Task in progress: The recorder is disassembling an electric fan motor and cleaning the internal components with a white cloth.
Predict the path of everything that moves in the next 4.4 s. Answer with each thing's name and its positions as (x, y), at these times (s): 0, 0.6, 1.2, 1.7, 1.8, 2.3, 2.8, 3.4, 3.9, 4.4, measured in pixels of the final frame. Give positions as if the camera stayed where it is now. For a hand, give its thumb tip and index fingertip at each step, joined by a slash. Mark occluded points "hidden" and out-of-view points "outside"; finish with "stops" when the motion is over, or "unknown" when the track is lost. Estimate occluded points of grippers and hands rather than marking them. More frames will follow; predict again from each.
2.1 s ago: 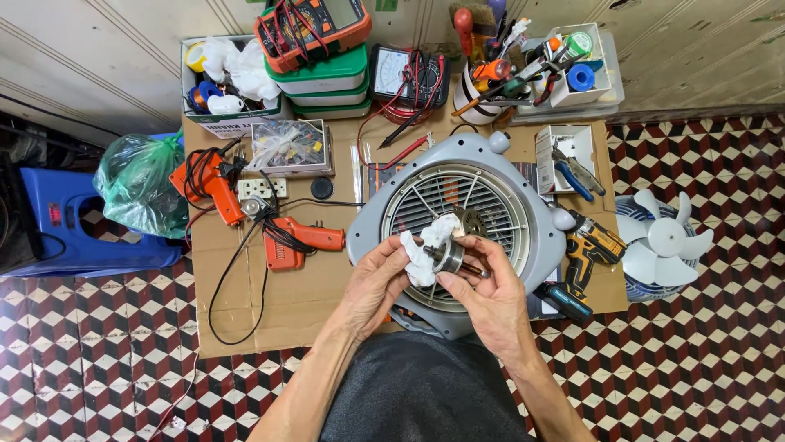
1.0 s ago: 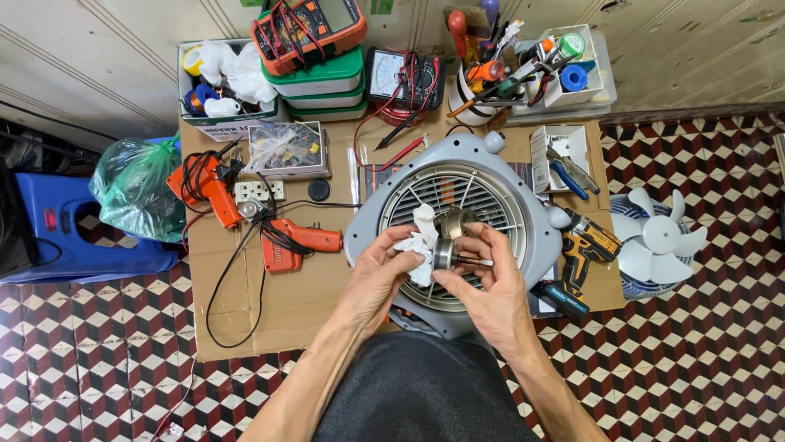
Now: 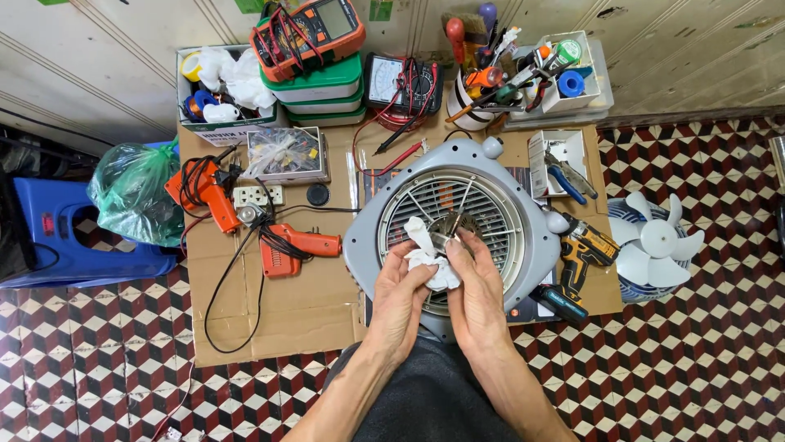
white cloth: (428, 260) (382, 256) (407, 269) (423, 265) (423, 262) (417, 289) (404, 320) (432, 312) (454, 318) (434, 302)
metal motor rotor with shaft: (445, 248) (442, 254) (436, 272) (452, 271) (450, 270) (443, 284) (426, 304) (452, 294) (471, 303) (454, 281)
left hand: (430, 267)/(423, 240) (375, 258)/(378, 243) (406, 277)/(418, 259) (431, 275)/(431, 267) (428, 269)/(430, 256) (416, 279)/(429, 265) (404, 306)/(404, 299) (434, 298)/(432, 296) (456, 312)/(453, 301) (436, 292)/(436, 283)
right hand: (457, 247)/(461, 229) (462, 247)/(457, 233) (423, 289)/(441, 235) (443, 288)/(454, 239) (445, 302)/(451, 251) (448, 307)/(438, 269) (427, 327)/(419, 289) (456, 296)/(440, 292) (477, 294)/(459, 298) (453, 296)/(452, 270)

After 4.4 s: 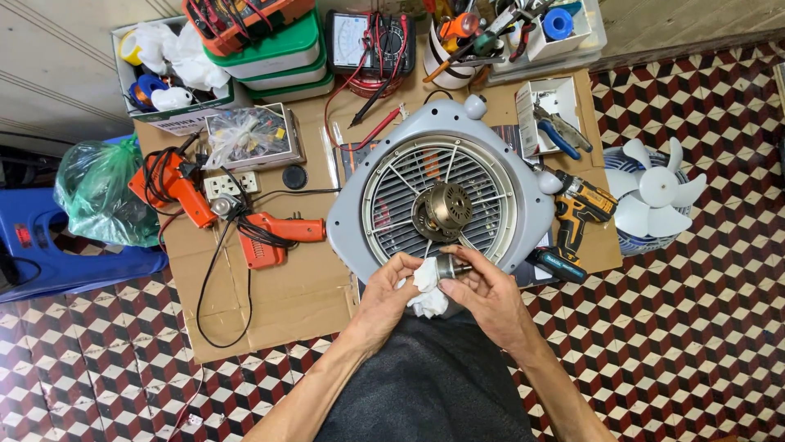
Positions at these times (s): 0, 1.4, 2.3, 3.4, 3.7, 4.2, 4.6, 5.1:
white cloth: (427, 290) (405, 269) (400, 249) (397, 272) (399, 270) (399, 273) (394, 279) (392, 279)
metal motor rotor with shaft: (446, 266) (437, 248) (444, 242) (441, 247) stops
left hand: (428, 280)/(428, 269) (394, 256)/(410, 237) (391, 234)/(396, 225) (417, 252)/(417, 248) (424, 259)/(424, 246) (418, 261)/(421, 248) (409, 259)/(411, 243) (401, 252)/(402, 225)
right hand: (446, 284)/(443, 254) (440, 266)/(439, 231) (441, 257)/(445, 225) (438, 269)/(447, 226) (444, 270)/(447, 227) (445, 275)/(447, 231) (439, 278)/(445, 232) (437, 274)/(447, 231)

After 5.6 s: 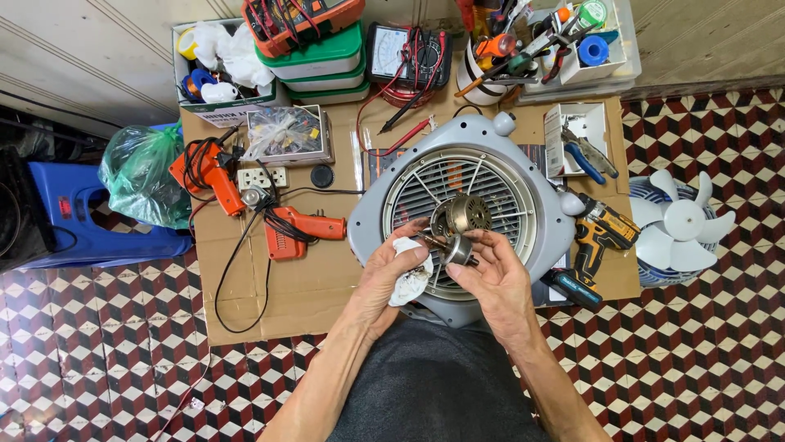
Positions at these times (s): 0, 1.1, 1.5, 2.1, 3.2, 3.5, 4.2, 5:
white cloth: (411, 273) (411, 242) (420, 243) (419, 257) (423, 258) (416, 270) (404, 302) (417, 312)
metal motor rotor with shaft: (459, 250) (467, 248) (452, 248) (448, 250) (454, 246) (447, 250) (437, 269) (439, 270)
left hand: (423, 251)/(427, 223) (394, 232)/(397, 223) (414, 244)/(417, 232) (417, 244)/(420, 237) (415, 248)/(422, 239) (400, 239)/(420, 241) (409, 268)/(417, 273) (424, 290)/(421, 286)
right hand: (454, 269)/(467, 232) (462, 264)/(473, 230) (446, 267)/(463, 231) (445, 270)/(460, 232) (453, 265)/(464, 230) (450, 272)/(454, 228) (443, 295)/(436, 252) (440, 298)/(443, 235)

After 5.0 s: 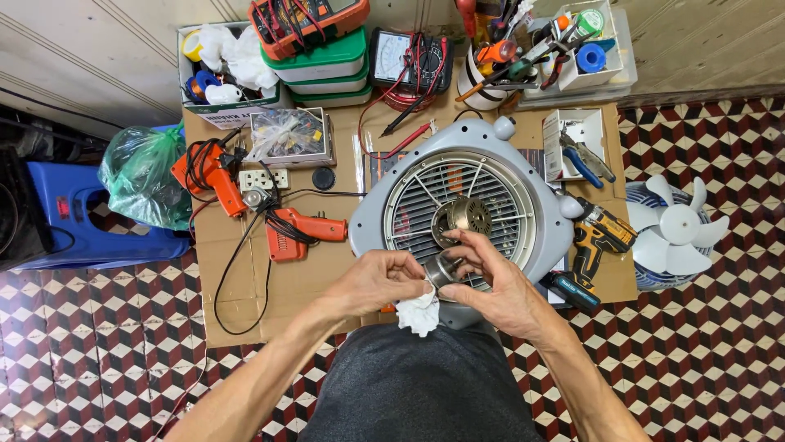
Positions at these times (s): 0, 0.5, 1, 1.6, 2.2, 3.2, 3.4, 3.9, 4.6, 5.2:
white cloth: (418, 312) (452, 284) (426, 272) (416, 249) (403, 252) (404, 249) (405, 248) (414, 243) stops
metal motor rotor with shaft: (440, 270) (448, 237) (454, 238) (438, 241) (432, 248) (432, 238) (435, 236) (439, 229) (443, 224) (453, 218)
left hand: (425, 290)/(422, 286) (442, 264)/(441, 261) (401, 258)/(410, 256) (417, 243)/(421, 231) (405, 244)/(424, 243) (411, 238)/(425, 220) (405, 240)/(416, 227) (417, 232)/(439, 213) (412, 232)/(427, 215) (409, 232)/(419, 220)
right hand: (442, 297)/(445, 236) (458, 251)/(459, 221) (472, 242)/(462, 222) (436, 258)/(449, 224) (452, 249)/(443, 233) (437, 265)/(428, 258) (450, 255)/(430, 268) (454, 248)/(447, 276) (465, 241)/(457, 264) (474, 233)/(458, 248)

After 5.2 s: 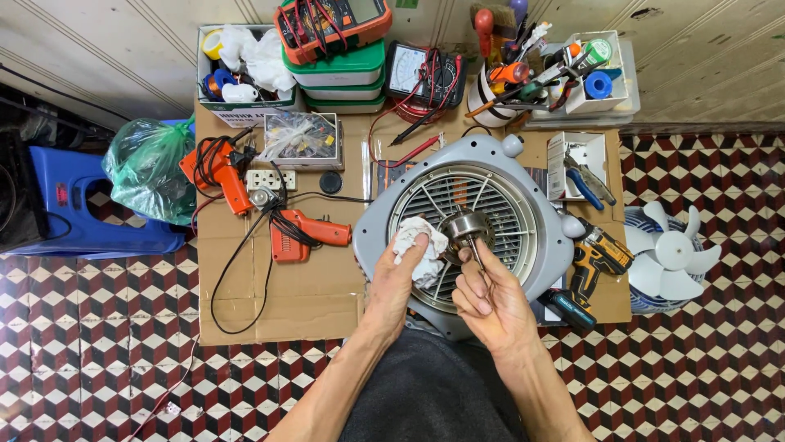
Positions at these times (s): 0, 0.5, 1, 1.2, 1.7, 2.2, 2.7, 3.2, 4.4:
white cloth: (421, 250) (432, 250) (421, 237) (415, 243) (436, 232) (413, 236) (406, 220) (408, 231) (421, 249)
metal motor rotor with shaft: (465, 227) (462, 224) (466, 224) (476, 222) (466, 222) (472, 217) (459, 228) (451, 237) (442, 243)
left hand: (421, 239)/(429, 227) (434, 251)/(441, 233) (421, 234)/(432, 230) (423, 256)/(406, 213) (434, 234)/(440, 220) (402, 225)/(414, 215) (403, 217)/(410, 211) (402, 209)/(411, 194) (431, 230)/(441, 230)
right hand: (484, 243)/(468, 257) (472, 241)/(456, 254) (467, 239)/(441, 245) (480, 234)/(458, 242) (470, 237)/(448, 242) (472, 228)/(455, 238) (453, 243)/(435, 252) (452, 260)/(436, 255) (451, 263)/(447, 262)

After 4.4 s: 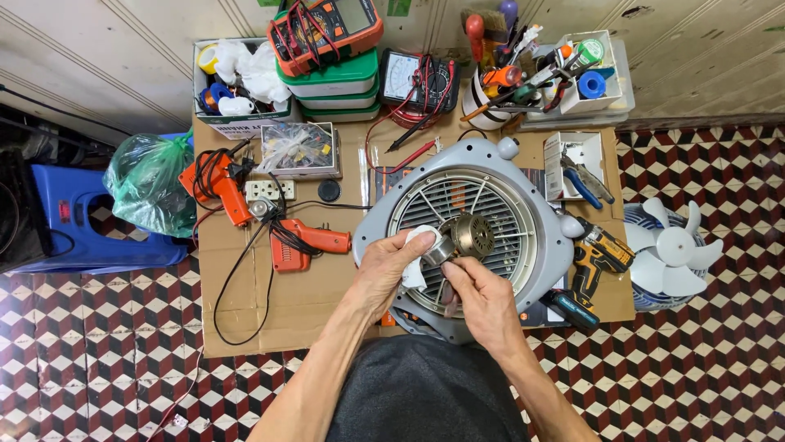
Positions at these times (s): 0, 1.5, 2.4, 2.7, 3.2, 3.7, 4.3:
white cloth: (417, 257) (425, 279) (430, 265) (418, 251) (422, 247) (410, 241) (440, 206)
metal motor rotor with shaft: (438, 250) (440, 237) (448, 229) (465, 228) (463, 226) (476, 215) (462, 230)
left hand: (426, 238)/(436, 238) (418, 238)/(451, 239) (413, 234)/(450, 235) (412, 233)/(424, 230) (407, 224)/(425, 221) (398, 231)/(399, 214) (435, 208)/(435, 217)
right hand: (447, 270)/(444, 269) (443, 258)/(432, 260) (458, 253)/(439, 259) (476, 247)/(457, 256) (470, 246)/(449, 256) (482, 232)/(455, 232) (465, 248)/(459, 251)

